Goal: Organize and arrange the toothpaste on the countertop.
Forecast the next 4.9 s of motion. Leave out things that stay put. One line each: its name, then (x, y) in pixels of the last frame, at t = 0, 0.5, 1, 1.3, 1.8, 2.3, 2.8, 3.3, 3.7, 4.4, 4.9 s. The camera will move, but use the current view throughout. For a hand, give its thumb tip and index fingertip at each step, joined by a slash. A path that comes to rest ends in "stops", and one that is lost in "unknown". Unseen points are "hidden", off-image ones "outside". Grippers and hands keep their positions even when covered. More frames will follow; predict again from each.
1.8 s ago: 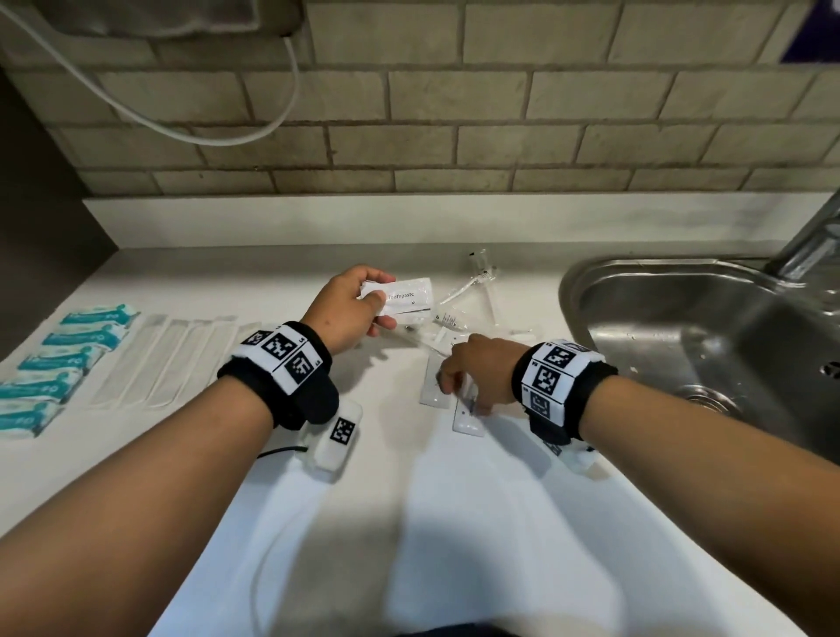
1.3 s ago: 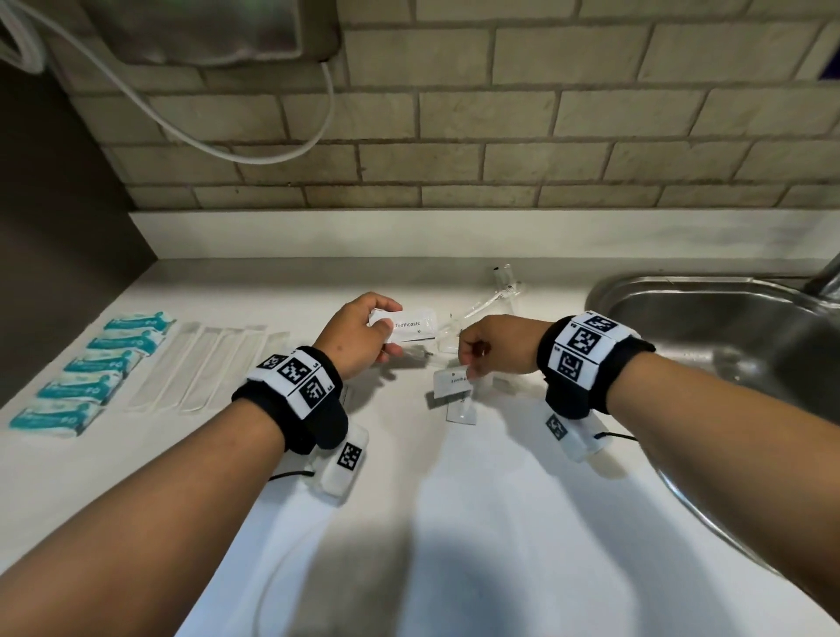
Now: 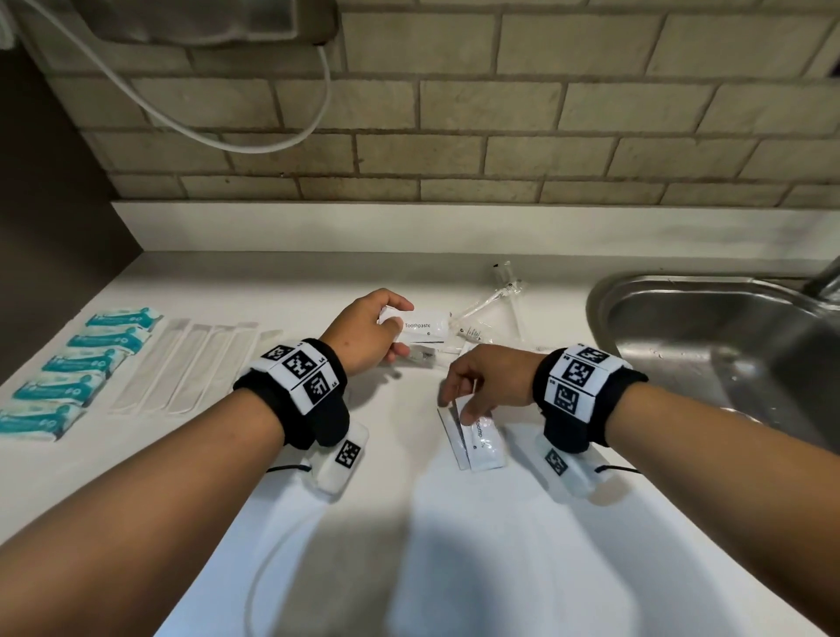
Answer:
stack of white toothpaste sachets: (416, 327) (413, 333) (421, 338) (427, 332) (425, 345) (437, 337) (427, 314) (433, 306) (420, 293) (361, 291) (324, 271)
white toothpaste sachet: (482, 436) (499, 450) (466, 397) (462, 371) (477, 367) (462, 364) hidden hidden hidden hidden hidden
white toothpaste sachet: (454, 437) (457, 439) (438, 375) (450, 334) hidden hidden hidden hidden hidden hidden hidden
white toothpaste sachet: (499, 360) (499, 360) (499, 360) (499, 360) (499, 360) (499, 360) (499, 360) (475, 329) (455, 255) (186, 251) hidden
left hand: (395, 314)/(411, 309) (393, 322)/(409, 315) (400, 327)/(421, 317) (412, 314)/(433, 310) (402, 337)/(425, 322) (450, 345)/(452, 331) (418, 317)/(424, 272) (420, 312)/(435, 289) (409, 299)/(420, 276) (359, 287)/(372, 269) (313, 277)/(319, 264)
right hand: (465, 423)/(446, 406) (480, 429)/(435, 403) (456, 379)/(457, 367) (462, 347)/(468, 341) (468, 348)/(479, 320) (424, 323)/(431, 293) (485, 351)/(484, 338) (489, 355)/(487, 345) (466, 295)/(470, 253) (374, 248)/(387, 256) (331, 288)/(336, 260)

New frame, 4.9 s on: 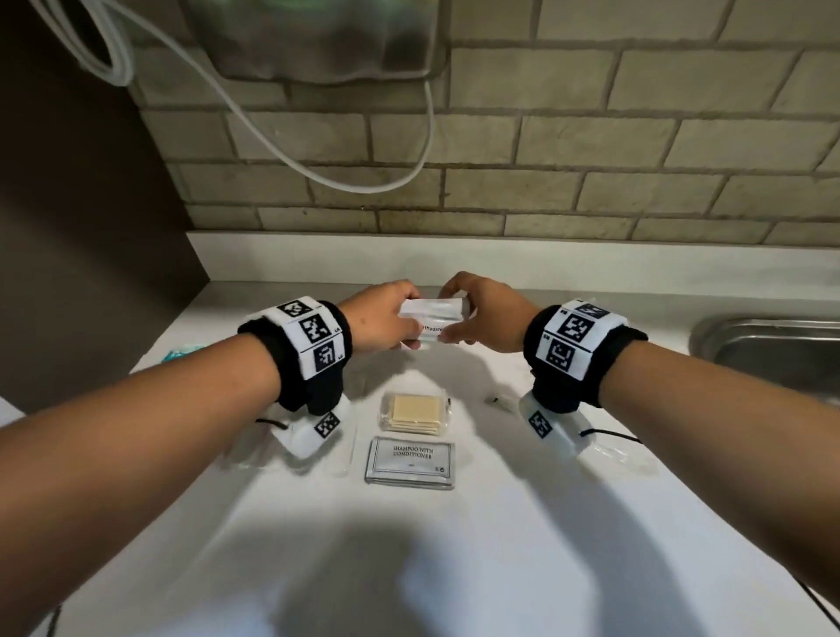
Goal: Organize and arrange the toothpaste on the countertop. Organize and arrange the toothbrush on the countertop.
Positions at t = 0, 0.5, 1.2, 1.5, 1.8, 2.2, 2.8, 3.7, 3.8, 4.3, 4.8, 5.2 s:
stack of white toothpaste sachets: (432, 317) (434, 351) (431, 358) (432, 357) (431, 357) (430, 356) (423, 365) (424, 364) (424, 364) (424, 367) hidden hidden
toothbrush in clear wrapper: (562, 428) (562, 428) (562, 428) (562, 428) (562, 428) (562, 428) (562, 428) (562, 428) (562, 428) (562, 428) (562, 428) (582, 436)
left hand: (421, 323)/(427, 309) (409, 346)/(417, 353) (412, 350)/(410, 350) (408, 366)/(410, 357) (409, 358)/(418, 346) (412, 351)/(416, 334) (404, 351)/(412, 344) (409, 381)/(409, 359) (409, 380)/(409, 360) (410, 383)/(412, 353) (510, 342)/(491, 336) (583, 347)/(560, 341)
right hand: (441, 336)/(443, 305) (450, 358)/(447, 350) (455, 365)/(447, 354) (460, 370)/(449, 355) (459, 369)/(448, 355) (455, 371)/(449, 352) (450, 374)/(443, 360) (444, 383)/(446, 370) (443, 382)/(448, 371) (446, 385)/(446, 368) (569, 383)/(569, 374) (614, 460)/(621, 449)

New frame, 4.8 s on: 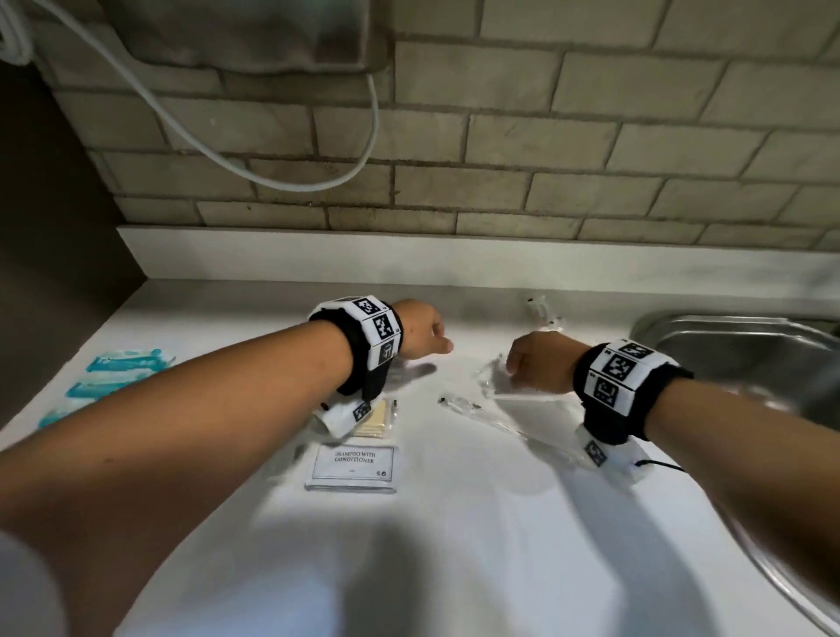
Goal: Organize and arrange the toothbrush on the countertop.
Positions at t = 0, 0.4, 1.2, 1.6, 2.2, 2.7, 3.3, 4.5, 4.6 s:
toothbrush in clear wrapper: hidden (532, 343) (507, 302) (481, 416) hidden hidden hidden hidden hidden
toothbrush in clear wrapper: (525, 397) (525, 397) (525, 397) (525, 397) (572, 400) (568, 396) (546, 383) hidden hidden
toothbrush in clear wrapper: (505, 424) (522, 432) (560, 391) (568, 365) (598, 333) (563, 368) (606, 305) (624, 369) (628, 373)
left hand: (451, 342)/(436, 336) (524, 345)/(505, 339) (516, 293)/(498, 294) (489, 392)/(467, 417) (541, 395)/(530, 374) (540, 404)/(526, 392) (525, 385)/(509, 384) (590, 371)/(574, 357) (593, 371)/(576, 372)
right hand: (508, 381)/(510, 372) (548, 454)/(554, 443) (600, 394)/(610, 406) (615, 399)/(627, 417) (625, 371)/(624, 365) (595, 420)/(595, 393) (613, 358)/(625, 338) (638, 394)/(649, 407) (642, 402)/(657, 415)

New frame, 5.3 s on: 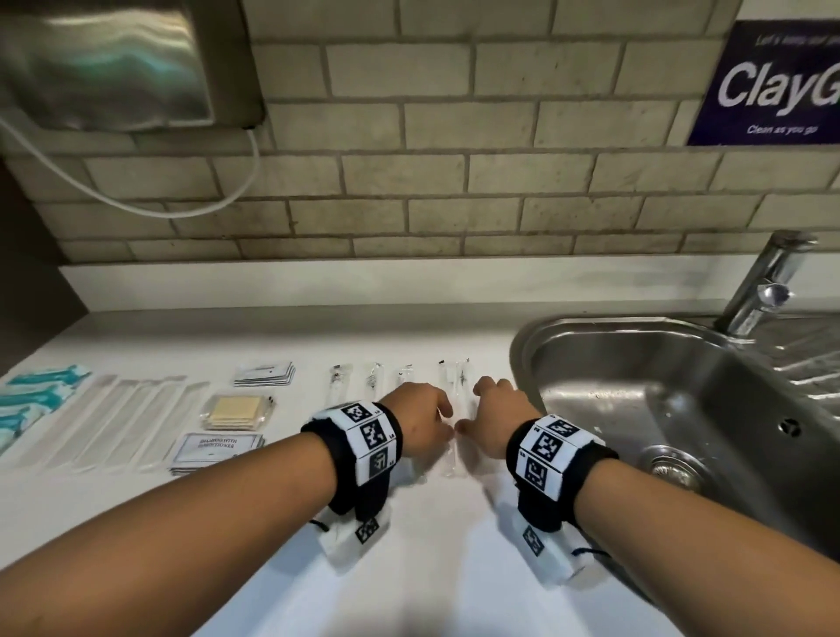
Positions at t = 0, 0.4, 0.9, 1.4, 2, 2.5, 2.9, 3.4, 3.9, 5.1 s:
toothbrush in clear wrapper: (337, 385) (337, 385) (337, 385) (334, 380) (330, 392) (337, 417) (331, 403) (306, 398) (309, 380) (314, 386)
toothbrush in clear wrapper: (371, 384) (371, 384) (366, 406) (361, 409) (361, 409) (359, 390) (355, 407) (334, 410) (335, 409) (343, 380)
toothbrush in clear wrapper: (404, 376) (380, 400) (368, 392) (355, 380) stops
toothbrush in clear wrapper: (448, 407) (431, 380) (431, 380) (431, 380) (431, 380) (431, 380) (431, 380) (431, 380) (431, 380) (396, 392)
left hand: (453, 426)/(451, 413) (391, 438)/(363, 436) (381, 411)/(369, 410) (361, 424)/(357, 436) (342, 432)/(319, 434) (335, 412)/(323, 413) (338, 461)/(325, 443) (313, 455)/(305, 433) (329, 432)/(324, 408) (380, 441)/(374, 405)
right hand: (458, 419)/(479, 389) (403, 441)/(408, 430) (407, 412)/(421, 385) (423, 425)/(421, 431) (383, 446)/(370, 414) (375, 436)/(371, 410) (366, 444)/(374, 430) (341, 438)/(348, 425) (345, 422)/(351, 405) (428, 467)/(416, 448)

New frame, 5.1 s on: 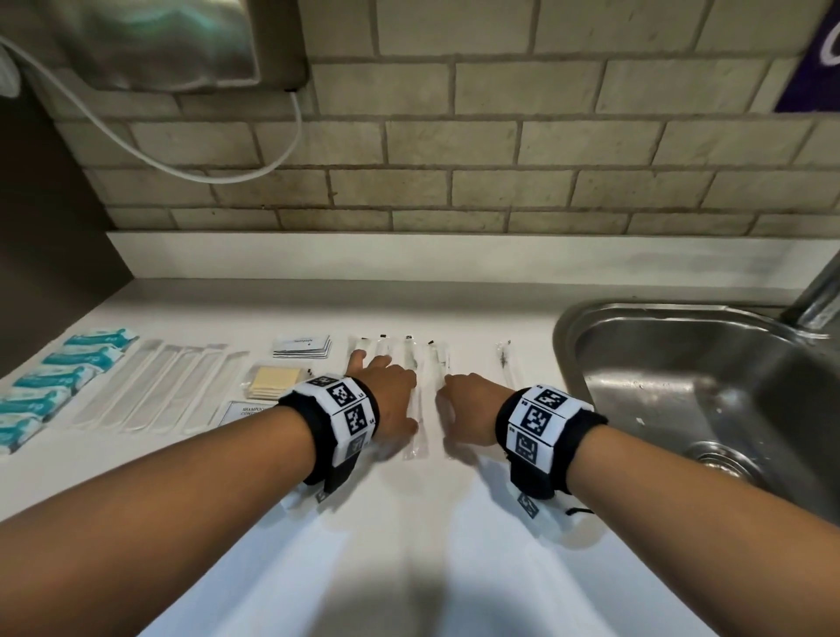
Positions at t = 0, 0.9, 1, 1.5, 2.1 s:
toothbrush in clear wrapper: (508, 365) (499, 393) (486, 398) (475, 400) (477, 397)
left hand: (419, 421)/(411, 384) (468, 434)/(456, 403) (464, 435)/(454, 404) (462, 430)/(454, 395) (466, 431)/(459, 388)
right hand: (467, 450)/(454, 430) (508, 412)/(508, 402) (496, 425)/(496, 406) (470, 422)/(481, 407) (467, 419)/(481, 407)

